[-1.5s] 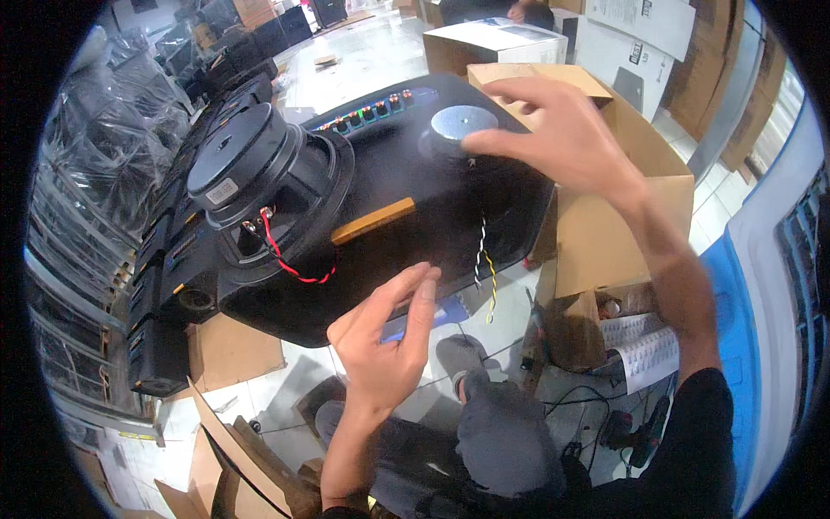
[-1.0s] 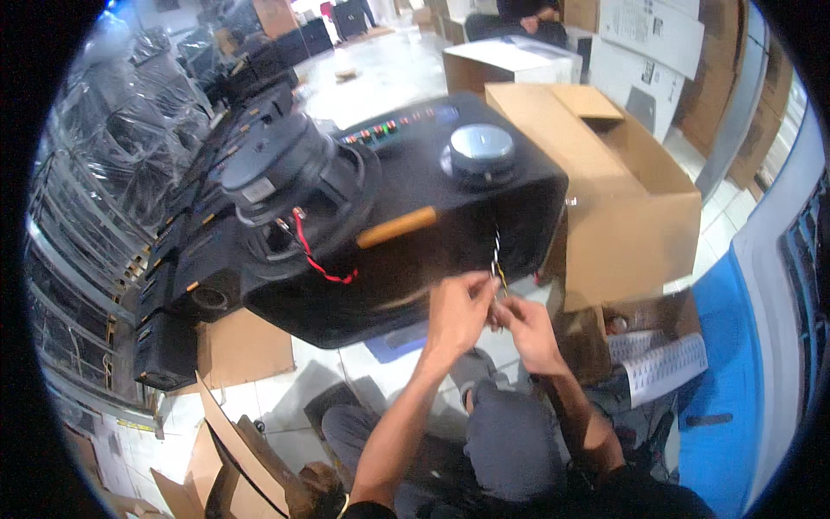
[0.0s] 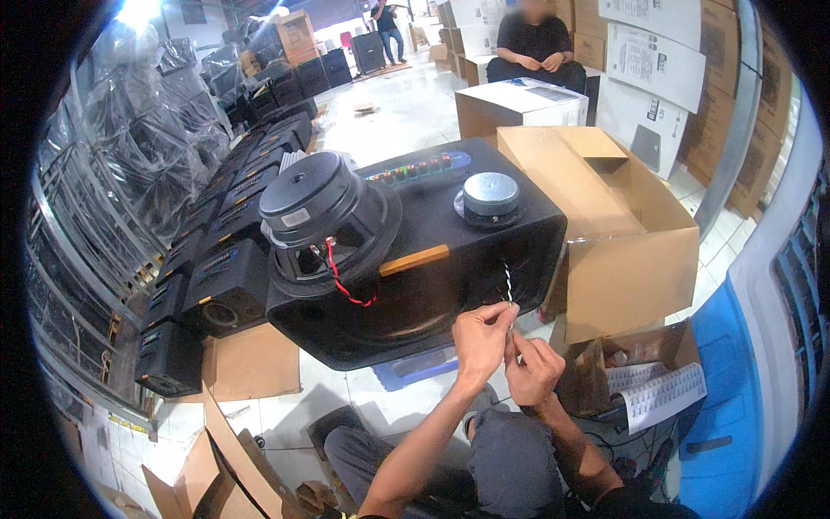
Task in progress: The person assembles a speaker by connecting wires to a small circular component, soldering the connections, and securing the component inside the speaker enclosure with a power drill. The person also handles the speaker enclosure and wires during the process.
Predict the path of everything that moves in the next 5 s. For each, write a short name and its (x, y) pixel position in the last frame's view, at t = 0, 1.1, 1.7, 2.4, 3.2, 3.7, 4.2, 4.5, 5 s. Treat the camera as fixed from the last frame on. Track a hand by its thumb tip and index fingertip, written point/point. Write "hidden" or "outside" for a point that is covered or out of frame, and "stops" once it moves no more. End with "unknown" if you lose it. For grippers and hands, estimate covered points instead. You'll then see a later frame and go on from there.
white and black twisted wire: (511, 298) (506, 298) (504, 298) (503, 304) (500, 306) (503, 305) (500, 305) stops
yellow and black twisted wire: (510, 324) hidden hidden (505, 335) (508, 341) stops
left hand: (511, 306)/(511, 305) (508, 308)/(509, 306) (506, 304)/(510, 303) (502, 296)/(512, 295) (496, 295)/(508, 294) (489, 295)/(495, 295) stops
right hand: (510, 339)/(513, 332) (505, 347)/(507, 341) (510, 346)/(513, 342) (506, 352)/(507, 347) (516, 346)/(517, 342) (533, 343)/(535, 337) (522, 347)/(524, 343) (524, 342)/(529, 330) (520, 334)/(528, 324)

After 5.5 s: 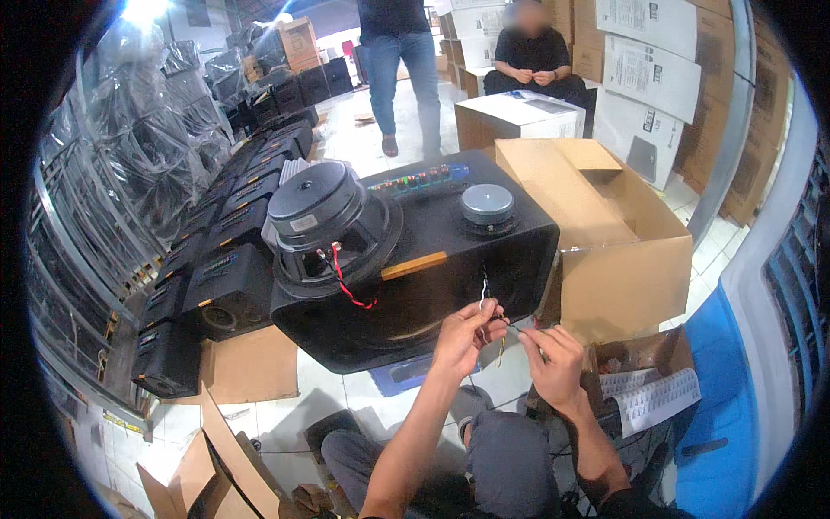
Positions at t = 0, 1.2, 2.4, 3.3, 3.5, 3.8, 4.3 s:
white and black twisted wire: (485, 304) (491, 238) (490, 243) (482, 300) (481, 301) (482, 307) (500, 245)
left hand: (487, 302)/(495, 305) (484, 253)/(482, 234) (487, 249)/(481, 240) (483, 225)/(474, 190) (485, 223)/(472, 196) (490, 231)/(476, 207) (495, 246)/(491, 232)
right hand: (523, 338)/(526, 333) (499, 222)/(498, 214) (505, 230)/(504, 224) (510, 230)/(508, 221) (510, 230)/(507, 223) (512, 231)/(510, 224) (516, 233)/(515, 225)

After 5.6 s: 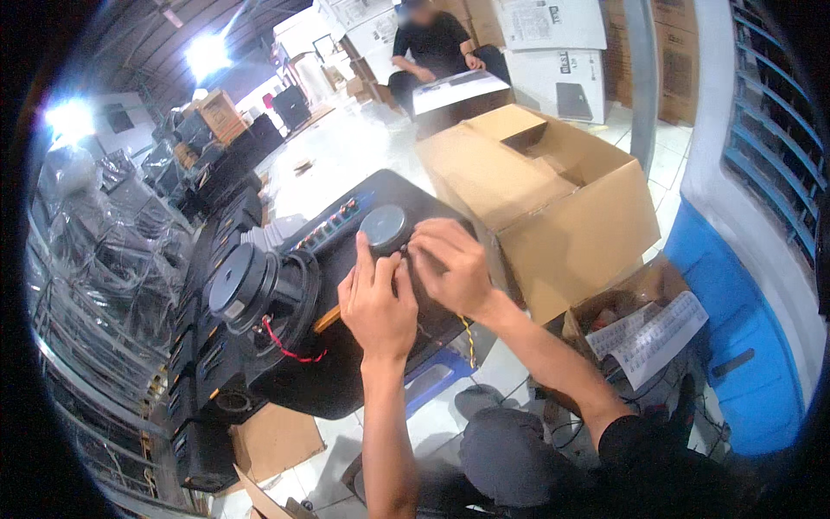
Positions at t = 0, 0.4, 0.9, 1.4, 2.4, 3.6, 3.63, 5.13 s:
white and black twisted wire: (420, 319) (419, 319) (417, 319) (415, 331) (415, 339) hidden hidden hidden
right hand: (415, 250)/(418, 242) (413, 250)/(415, 243) (422, 265)/(418, 245) (434, 269)/(423, 250) (412, 240)/(435, 240) (424, 242)/(418, 233) (425, 245)/(418, 237) (439, 239)/(432, 231)

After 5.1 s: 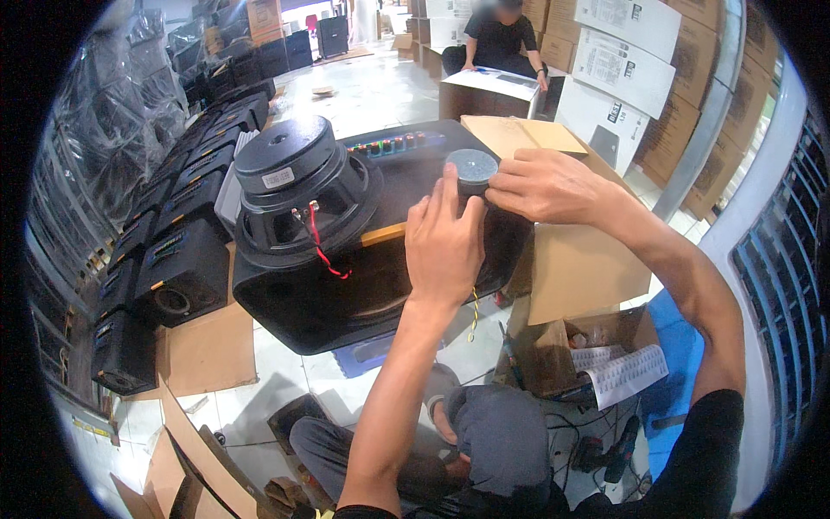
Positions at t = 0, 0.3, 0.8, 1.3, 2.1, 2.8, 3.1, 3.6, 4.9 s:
white and black twisted wire: hidden hidden hidden hidden hidden (493, 269) (493, 269) (493, 269) (505, 253)
left hand: (477, 211)/(471, 206) (478, 210)/(473, 205) (475, 213)/(468, 205) (473, 212)/(466, 206) (470, 214)/(464, 204) (471, 209)/(439, 177) (467, 208)/(431, 171) (474, 213)/(436, 166) (500, 201)/(454, 138)
right hand: (512, 205)/(510, 195) (507, 201)/(509, 194) (497, 208)/(500, 201) (525, 200)/(524, 186) (490, 203)/(491, 194) (459, 186)/(466, 151) (446, 183)/(480, 164) (436, 175)/(478, 172) (512, 282)/(512, 273)

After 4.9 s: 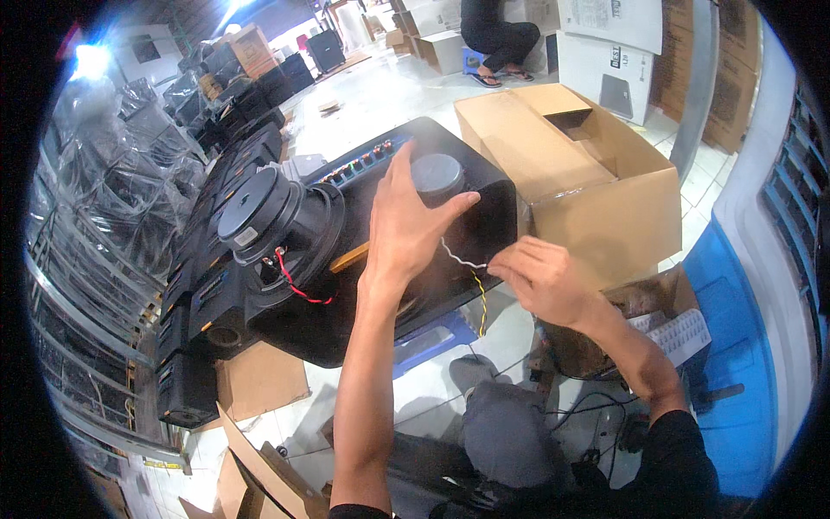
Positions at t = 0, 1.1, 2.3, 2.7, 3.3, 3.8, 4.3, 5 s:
small round silver tweeter: (437, 179) (442, 180) (452, 176) (454, 174) (458, 174) (460, 172) (456, 174) (451, 177)
white and black twisted wire: (459, 258) (473, 202) (475, 190) hidden hidden hidden hidden (476, 187)
left hand: (467, 195)/(407, 143) (461, 192)/(419, 154) (479, 195)/(439, 164) stops
right hand: (500, 276)/(497, 267) (476, 166)/(471, 163) (486, 173)/(487, 167) (489, 176)/(484, 168) (494, 167)/(480, 162) (489, 165)/(482, 162) (482, 161)/(497, 165) (481, 170)/(487, 168)

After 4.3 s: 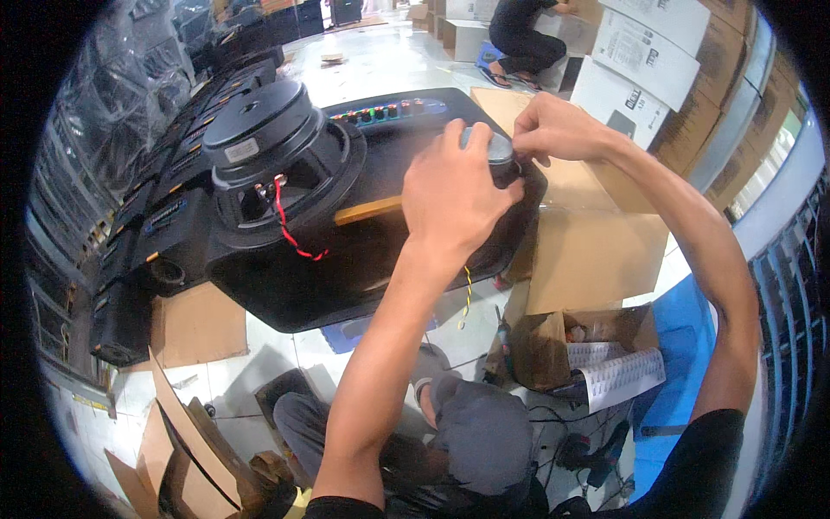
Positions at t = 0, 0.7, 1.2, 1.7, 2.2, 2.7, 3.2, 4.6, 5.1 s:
right hand: (520, 151)/(531, 160) (517, 159)/(519, 160) (505, 153)/(512, 161) (498, 147)/(518, 162) (509, 144)/(518, 153) (516, 160)/(512, 153) (513, 154)/(522, 156) (532, 164)/(521, 155) (522, 156)/(520, 156)

